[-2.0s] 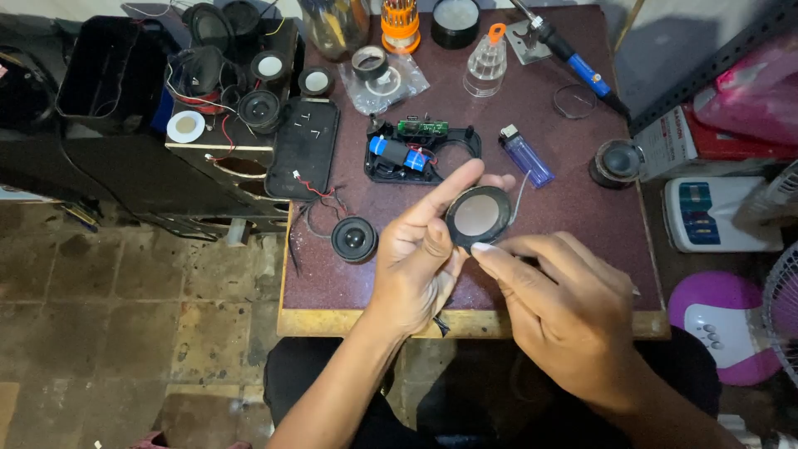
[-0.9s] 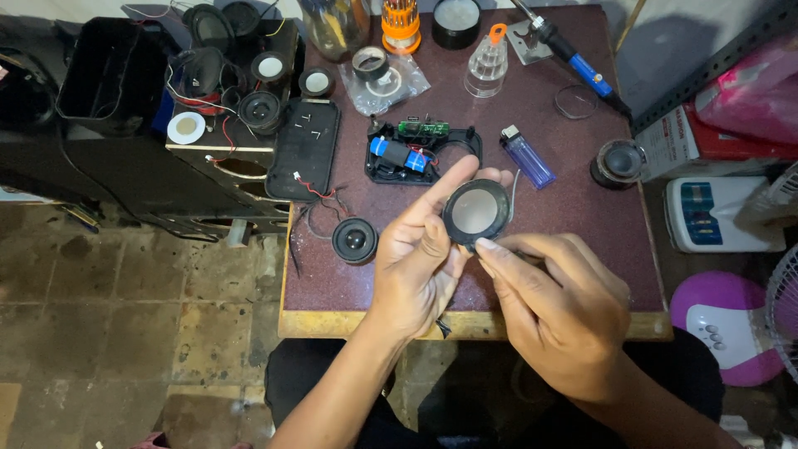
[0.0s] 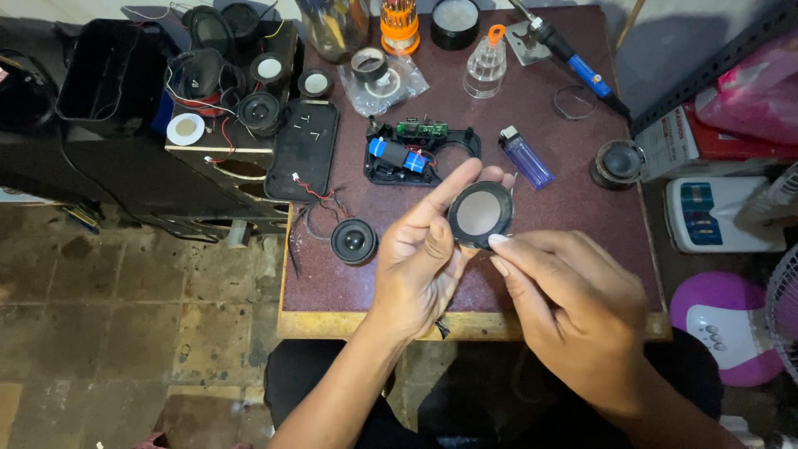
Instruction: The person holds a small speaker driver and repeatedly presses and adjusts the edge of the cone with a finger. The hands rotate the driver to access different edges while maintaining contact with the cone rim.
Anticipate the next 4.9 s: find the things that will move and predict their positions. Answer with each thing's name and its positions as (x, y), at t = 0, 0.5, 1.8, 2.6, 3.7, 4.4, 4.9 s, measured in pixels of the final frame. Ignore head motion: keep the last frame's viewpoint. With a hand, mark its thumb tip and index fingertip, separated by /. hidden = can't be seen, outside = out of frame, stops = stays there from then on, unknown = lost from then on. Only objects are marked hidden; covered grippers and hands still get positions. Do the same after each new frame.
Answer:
left hand: (447, 228)/(474, 166) (447, 228)/(475, 167) (446, 223)/(476, 166) (447, 222)/(475, 166) (448, 221)/(473, 165) (448, 219)/(477, 164) (462, 220)/(492, 174)

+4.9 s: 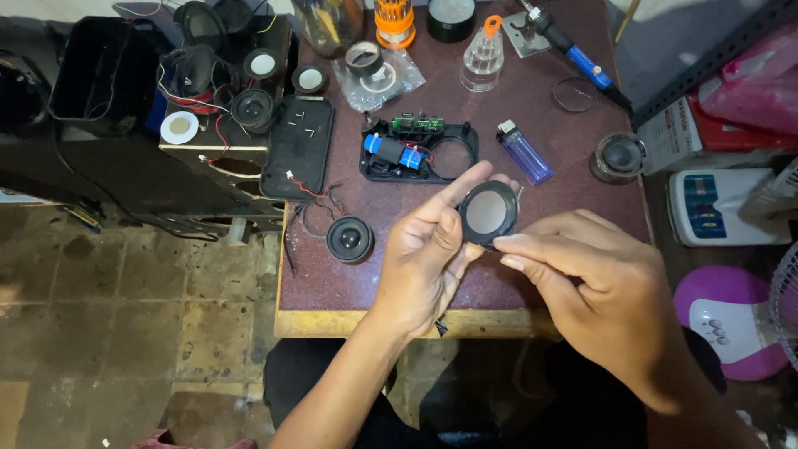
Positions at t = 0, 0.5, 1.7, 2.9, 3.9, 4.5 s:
small speaker driver with silver cone: (487, 212) (480, 211) (471, 202) (469, 198) (480, 204) (473, 199)
left hand: (456, 218)/(488, 170) (450, 216)/(478, 167) (440, 213)/(468, 162) (435, 202)/(463, 158) (450, 206)/(475, 164) (440, 205)/(467, 160)
right hand: (508, 253)/(499, 244) (496, 248)/(487, 241) (486, 244)/(481, 236) (488, 238)/(483, 224) (498, 240)/(489, 234) (491, 237)/(485, 226)

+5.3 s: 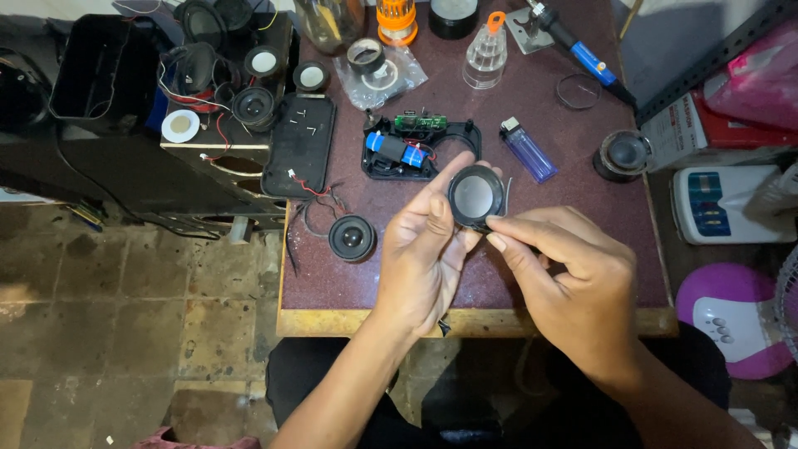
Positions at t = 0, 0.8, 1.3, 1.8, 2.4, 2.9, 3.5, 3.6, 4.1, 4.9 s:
left hand: (442, 201)/(469, 157) (444, 202)/(470, 157) (471, 230)/(470, 159) (470, 225)/(471, 161) (474, 223)/(474, 163) (461, 210)/(478, 163) (459, 208)/(471, 158) stops

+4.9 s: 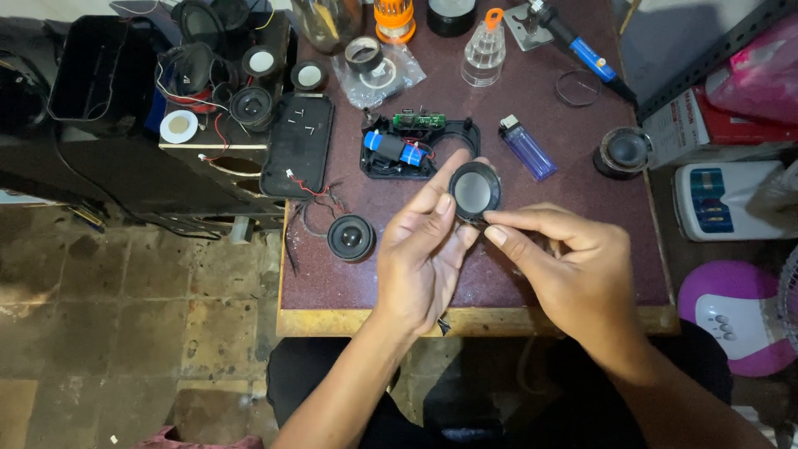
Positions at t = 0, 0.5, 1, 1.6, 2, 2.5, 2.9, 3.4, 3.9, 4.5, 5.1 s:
small speaker driver with silver cone: (474, 192) (475, 192) (477, 194) (484, 199) (485, 200) (486, 203) (496, 217) (488, 224) (488, 222) (476, 216) (492, 225)
thin dark metal blade tool: hidden hidden hidden hidden hidden (594, 225) (553, 293) (539, 311) (522, 322) (580, 245) (576, 235)
left hand: (453, 204)/(464, 154) (453, 203)/(465, 155) (456, 202)/(467, 156) (462, 206)/(475, 162) (464, 208)/(475, 163) (461, 209)/(483, 159) (465, 226)/(495, 169) (452, 236)/(485, 167) (453, 233)/(480, 165) (448, 218)/(474, 170) (467, 230)/(487, 180)
right hand: (491, 234)/(486, 217) (494, 234)/(489, 210) (496, 233)/(492, 213) (504, 227)/(501, 229) (500, 235)/(499, 239) (518, 229)/(530, 205) (493, 254)/(502, 241) (488, 256)/(497, 250) (488, 257)/(485, 252) (600, 222)/(543, 184) (555, 225)/(553, 214)

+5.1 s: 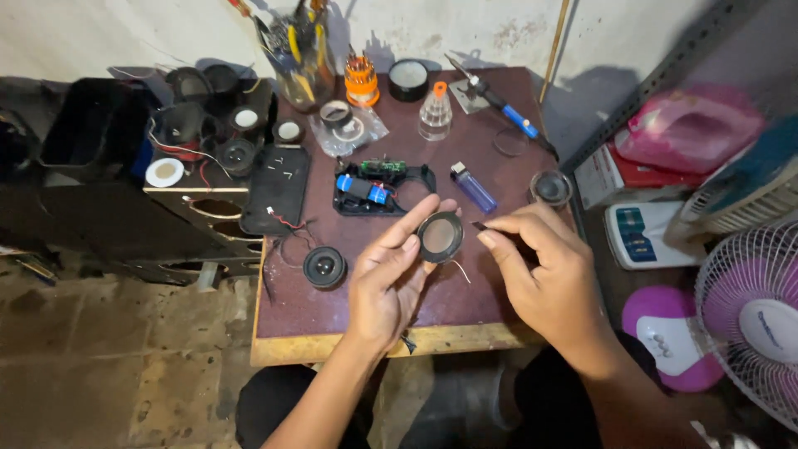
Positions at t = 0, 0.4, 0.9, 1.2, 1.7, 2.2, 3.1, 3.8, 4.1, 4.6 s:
right hand: (488, 232)/(486, 224) (477, 228)/(469, 222) (475, 224)/(469, 218) (476, 226)/(468, 220) (475, 226)/(464, 222) (476, 235)/(472, 221) (479, 234)/(475, 225) stops

